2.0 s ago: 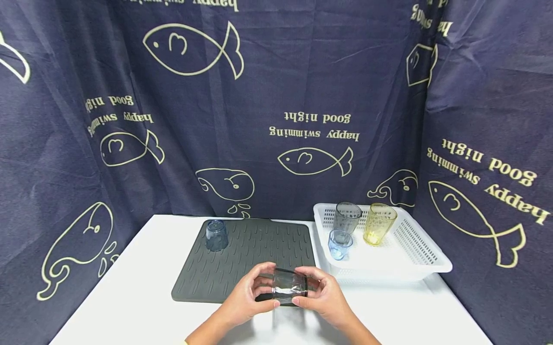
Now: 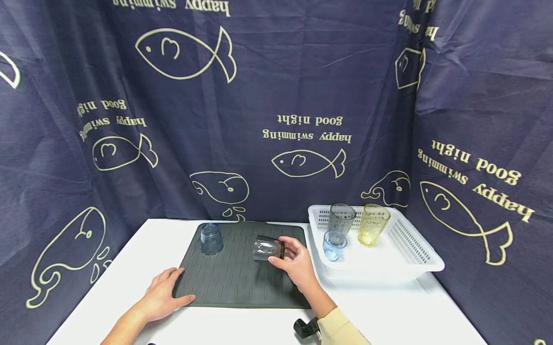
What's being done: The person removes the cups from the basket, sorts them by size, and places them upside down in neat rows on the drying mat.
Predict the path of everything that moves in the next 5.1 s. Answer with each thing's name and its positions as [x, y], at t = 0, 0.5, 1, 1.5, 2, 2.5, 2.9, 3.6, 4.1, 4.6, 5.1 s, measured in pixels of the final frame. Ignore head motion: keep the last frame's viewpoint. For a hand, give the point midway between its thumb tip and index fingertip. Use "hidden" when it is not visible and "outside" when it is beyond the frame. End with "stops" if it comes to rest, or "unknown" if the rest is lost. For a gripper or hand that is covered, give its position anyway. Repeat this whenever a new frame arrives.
short smoky dark glass cup: [269, 249] [268, 244] [264, 239] [262, 239] [257, 239] [251, 239] [247, 238] stops
right hand: [275, 250] [274, 244] [270, 239] [265, 237] [260, 236] [252, 234] [246, 233] stops

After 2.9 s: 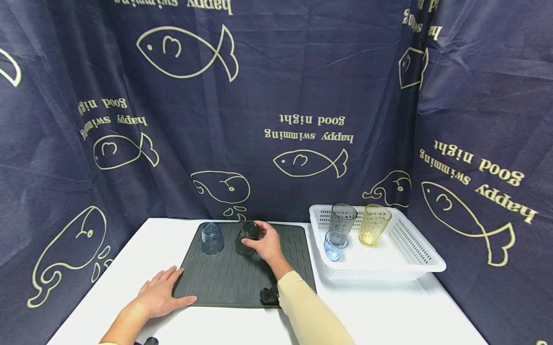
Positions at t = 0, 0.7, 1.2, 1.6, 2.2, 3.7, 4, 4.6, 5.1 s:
right hand: [248, 233] [247, 234] [246, 232] [245, 231] [246, 232] [247, 233] [247, 232] [254, 238] [272, 249]

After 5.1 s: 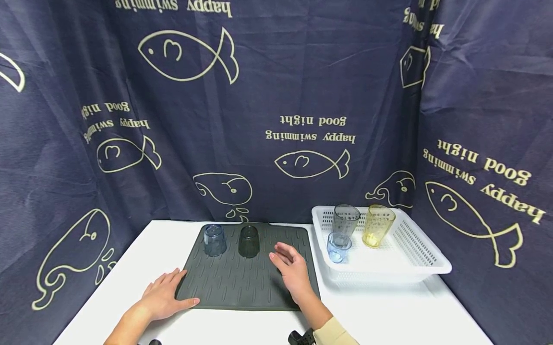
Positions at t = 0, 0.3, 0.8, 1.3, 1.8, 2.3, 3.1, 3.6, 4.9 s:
left hand: [190, 287] [190, 287] [190, 287] [190, 287] [190, 287] [190, 287] [190, 286] [194, 284] [244, 289]
right hand: [274, 251] [284, 263] [299, 275] [317, 276] [340, 261] [357, 238] [356, 234] [351, 237] [343, 246]

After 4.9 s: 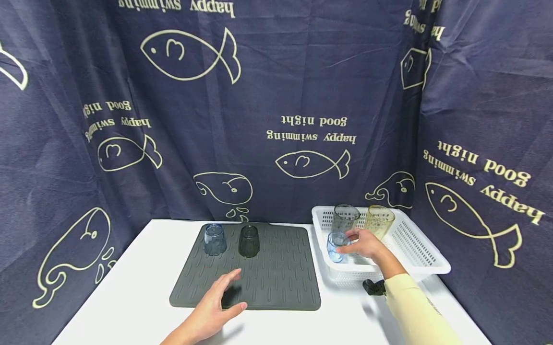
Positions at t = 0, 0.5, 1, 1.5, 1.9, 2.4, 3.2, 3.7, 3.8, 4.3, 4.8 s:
short light blue glass cup: [339, 247] [339, 248] [339, 248] [342, 247] [342, 244] [340, 242] [324, 250] [310, 258] [307, 259] [298, 264] [293, 267]
left hand: [245, 289] [260, 289] [267, 284] [265, 276] [264, 273] [267, 271] [272, 268] [275, 269] [276, 269] [280, 270] [282, 269]
right hand: [343, 246] [342, 248] [342, 249] [343, 246] [343, 242] [341, 239] [322, 247] [307, 259] [305, 261] [296, 266] [290, 272]

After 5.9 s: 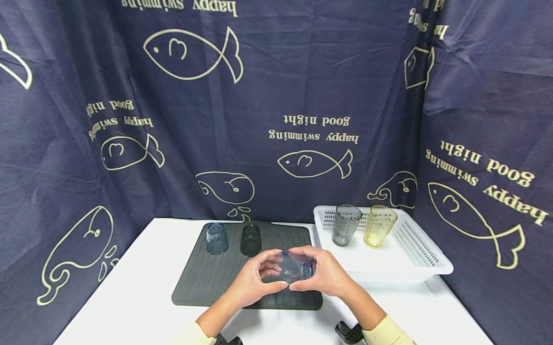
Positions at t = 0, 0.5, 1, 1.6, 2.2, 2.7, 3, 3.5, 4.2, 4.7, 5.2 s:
short light blue glass cup: [295, 267] [288, 269] [285, 269] [283, 269] [279, 255] [281, 245] [284, 242] [288, 243] stops
left hand: [284, 269] [277, 271] [273, 272] [270, 270] [251, 269] [223, 272] [208, 278] [194, 285] stops
right hand: [290, 271] [293, 266] [293, 270] [291, 269] [288, 257] [288, 246] [288, 242] [290, 239] [289, 234] stops

